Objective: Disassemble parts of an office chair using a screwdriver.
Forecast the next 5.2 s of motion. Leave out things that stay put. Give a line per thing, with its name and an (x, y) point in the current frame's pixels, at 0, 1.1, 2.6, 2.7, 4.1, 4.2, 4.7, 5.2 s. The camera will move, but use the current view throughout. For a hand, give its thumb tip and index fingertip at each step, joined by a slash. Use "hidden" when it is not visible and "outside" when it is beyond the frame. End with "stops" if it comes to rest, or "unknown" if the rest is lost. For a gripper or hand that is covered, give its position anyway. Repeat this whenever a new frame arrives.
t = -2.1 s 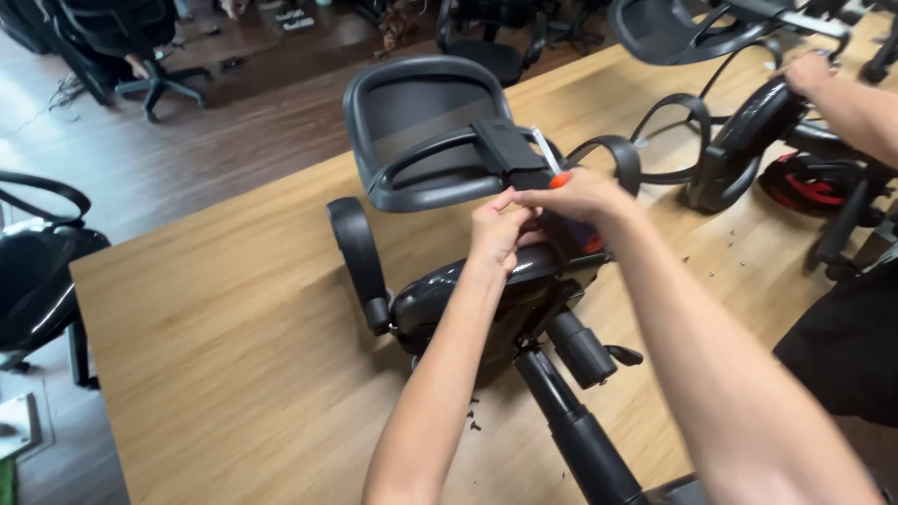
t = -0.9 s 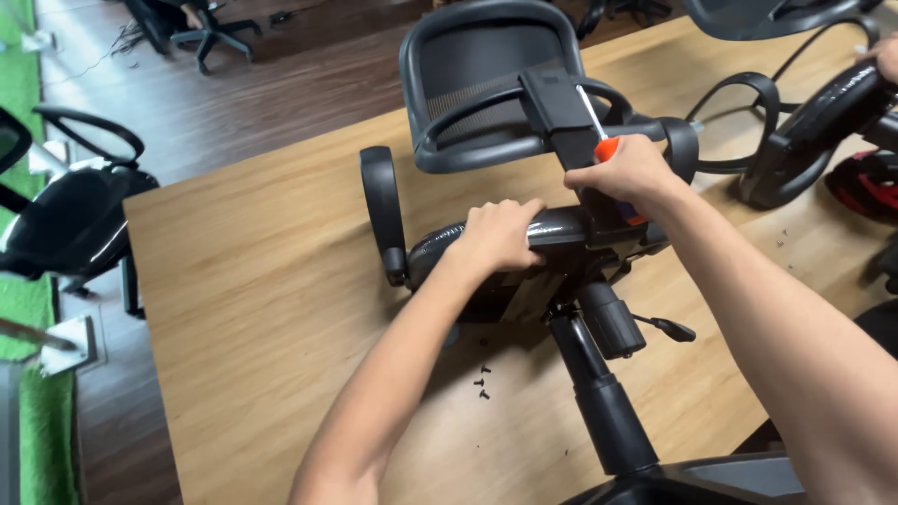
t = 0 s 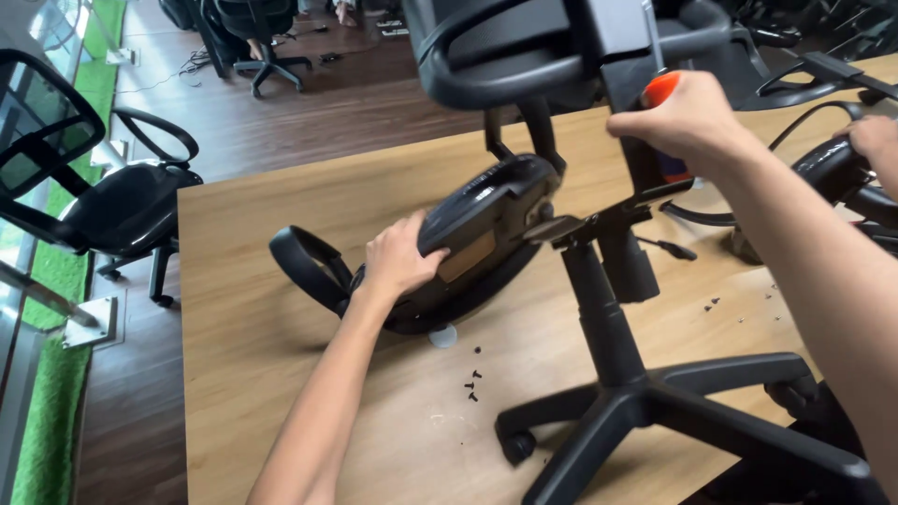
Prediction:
orange and blue screwdriver: (661, 91) (606, 91) (525, 164) (522, 162) (540, 163) (541, 165) (572, 192) (471, 180)
black chair seat with armrests: (456, 250) (430, 265) (402, 313) (402, 301) (433, 322) (428, 315) (412, 290) (390, 283)
chair frame with wheeled base and backrest: (592, 260) (563, 214) (537, 262) (536, 261) (543, 268) (541, 264) (532, 291) (532, 291)
left hand: (445, 253)/(423, 210) (393, 347)/(354, 314) (333, 394)/(293, 356) (330, 382)/(295, 344) (356, 386)/(333, 355) (353, 391)/(332, 354) (346, 386)/(315, 342) (329, 364)/(295, 324)
right hand: (615, 131)/(643, 130) (570, 118)/(592, 112) (515, 183)/(525, 180) (512, 182)/(525, 178) (528, 185)/(536, 183) (529, 185)/(542, 179) (553, 200)/(562, 205) (437, 179)/(454, 157)

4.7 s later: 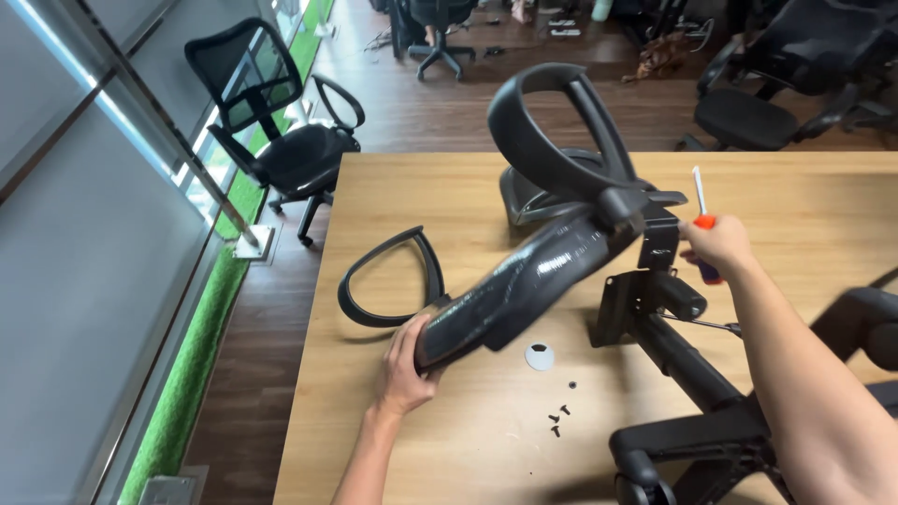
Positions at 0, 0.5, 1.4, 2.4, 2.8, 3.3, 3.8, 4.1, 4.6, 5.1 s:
orange and blue screwdriver: (704, 223) (613, 190) (588, 209) (558, 263) (500, 219) (545, 274) (564, 286) (575, 297) (579, 316) (573, 318)
black chair seat with armrests: (516, 288) (500, 299) (417, 334) (400, 334) (386, 328) (392, 342) (392, 372) (414, 404) (437, 402) (428, 403)
left hand: (442, 361)/(426, 314) (435, 337)/(413, 293) (371, 284)/(368, 236) (384, 286)/(384, 243) (393, 285)/(385, 239) (310, 307)/(298, 288) (296, 286)/(283, 283) (310, 268)/(301, 292) (343, 297)/(329, 306) (349, 310)/(323, 288)
right hand: (680, 227)/(689, 235) (580, 183)/(598, 165) (560, 220)/(579, 216) (537, 274)/(560, 281) (465, 233)/(481, 227) (499, 293)/(514, 266) (539, 265)/(545, 276) (550, 280)/(567, 312) (559, 310)/(582, 331) (555, 319)/(569, 334)

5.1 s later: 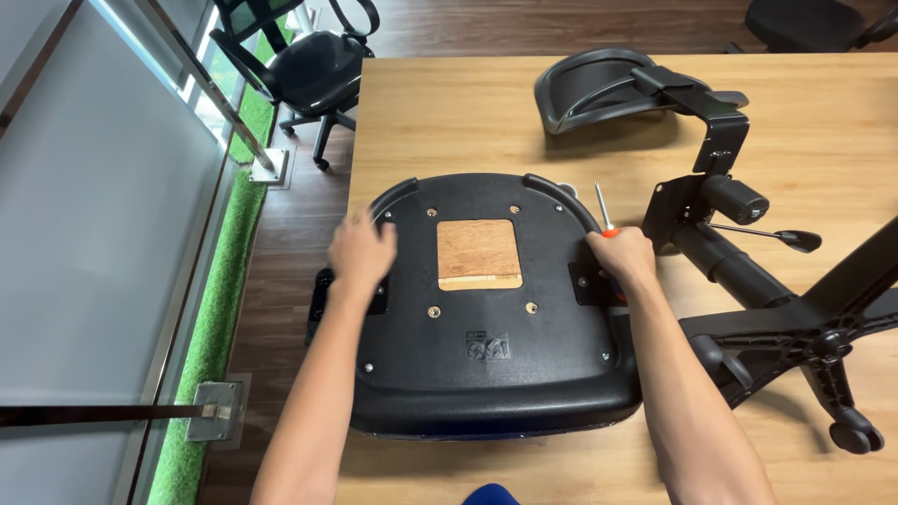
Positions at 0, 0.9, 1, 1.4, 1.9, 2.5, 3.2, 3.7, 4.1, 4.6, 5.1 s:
orange and blue screwdriver: (610, 234) (612, 240) (621, 241) (667, 294) (649, 288) (645, 296) (659, 290) (651, 275) (698, 300) (660, 294) (689, 322)
black chair seat with armrests: (483, 295) (504, 332) (509, 348) (508, 394) stops
left hand: (389, 224)/(362, 203) (548, 399)/(541, 325) (543, 398)/(535, 325) (545, 407)/(543, 339) (591, 449)/(598, 406) (597, 487)/(605, 427) (605, 499)/(610, 434) (607, 502)/(609, 438) (614, 497)/(616, 439) (568, 410)/(554, 345) (584, 425)/(543, 328)
right hand: (593, 235)/(605, 252) (600, 243)/(613, 232) (604, 249)/(620, 237) (674, 308)/(679, 287) (668, 298)/(648, 269) (665, 296)/(652, 280) (651, 314)/(666, 306) (636, 296)/(636, 283) (642, 313)/(644, 290) (692, 318)/(651, 262) (696, 306)/(716, 270)

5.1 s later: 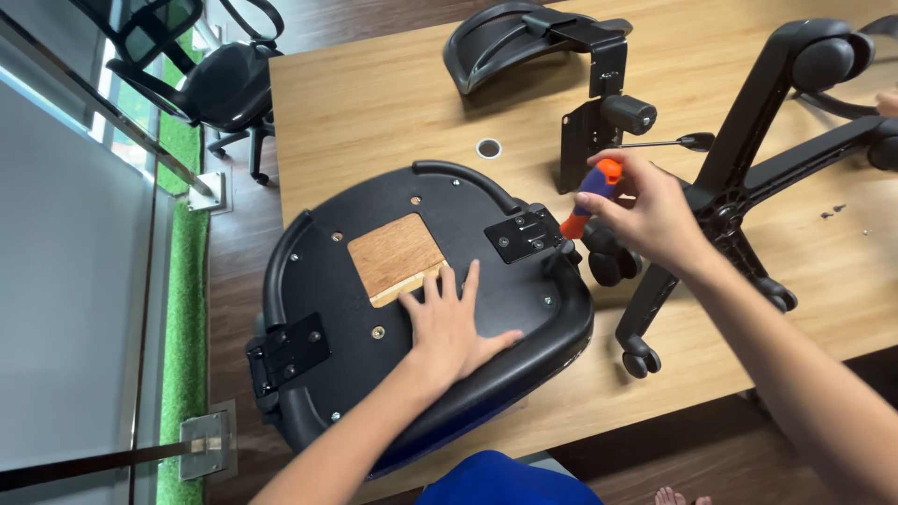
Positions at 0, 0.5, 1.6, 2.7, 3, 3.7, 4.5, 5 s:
orange and blue screwdriver: (577, 220) (554, 215) (548, 211) (527, 214) (517, 204) (523, 211) stops
black chair seat with armrests: (418, 302) (429, 314) (416, 325) stops
left hand: (516, 337)/(468, 261) (539, 349)/(497, 274) (539, 349)/(519, 283) (537, 351)/(536, 301) stops
right hand: (578, 204)/(590, 170) (575, 196)/(583, 167) (565, 189)/(573, 161) (518, 190)/(547, 173) (505, 207)/(501, 177) (532, 203)/(518, 184) (535, 195)/(521, 176) (521, 210)/(517, 177)

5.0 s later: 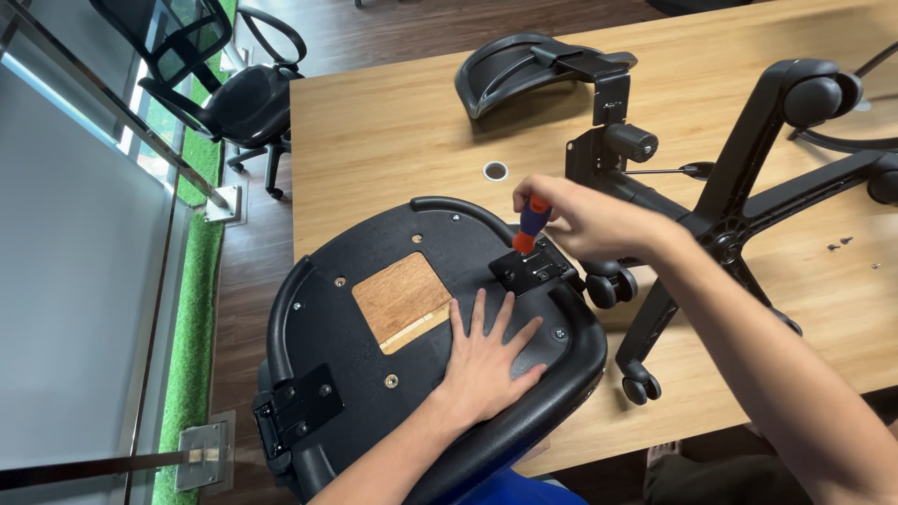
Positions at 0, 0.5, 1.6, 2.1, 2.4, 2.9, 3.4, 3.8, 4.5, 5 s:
orange and blue screwdriver: (528, 236) (525, 230) (526, 234) (527, 233) (515, 235) (518, 229) (516, 230) (559, 234) hidden hidden
right hand: (525, 235)/(521, 203) (520, 231)/(509, 193) (518, 201)/(539, 187) (520, 200)/(537, 185) (500, 230)/(506, 198) (500, 220)/(513, 185) (506, 216)/(503, 181) (496, 204)/(508, 196) (501, 277)/(524, 265) (504, 281)/(515, 268)

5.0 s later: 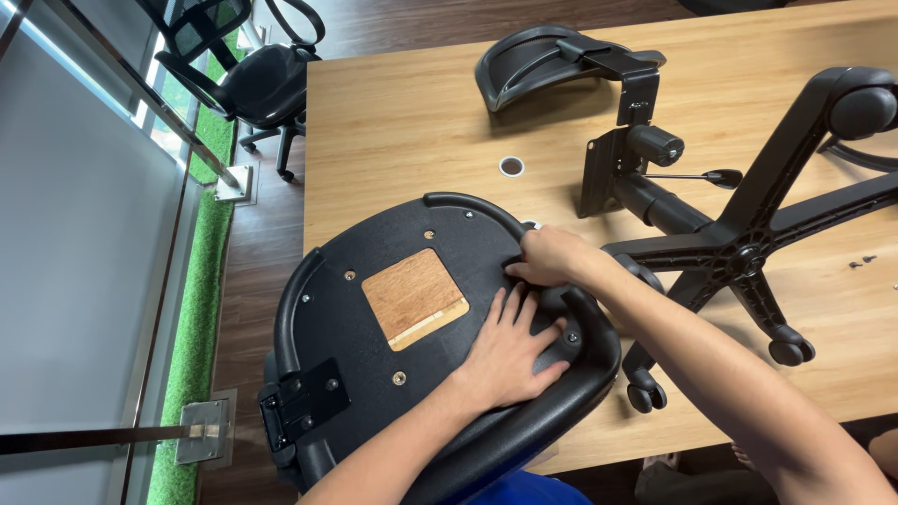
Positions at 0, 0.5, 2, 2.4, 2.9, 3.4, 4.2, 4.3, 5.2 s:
orange and blue screwdriver: hidden (525, 262) hidden hidden (533, 186) (566, 183) (570, 217) stops
small black bracket screw: (511, 269) hidden hidden hidden (502, 222) (502, 222) hidden hidden hidden
left hand: (564, 367)/(562, 321) (565, 366)/(563, 321) (562, 355)/(538, 282) (544, 328)/(538, 293) (563, 343)/(535, 275) (577, 359)/(544, 280) (578, 335)/(550, 287) (563, 321)/(550, 286) (547, 310)/(552, 282)
right hand: (519, 279)/(530, 266) (524, 281)/(518, 271) (519, 226)/(515, 225) (503, 223)/(502, 220) (512, 171)/(501, 159) (550, 140)/(563, 136) (571, 172)/(583, 173) stops

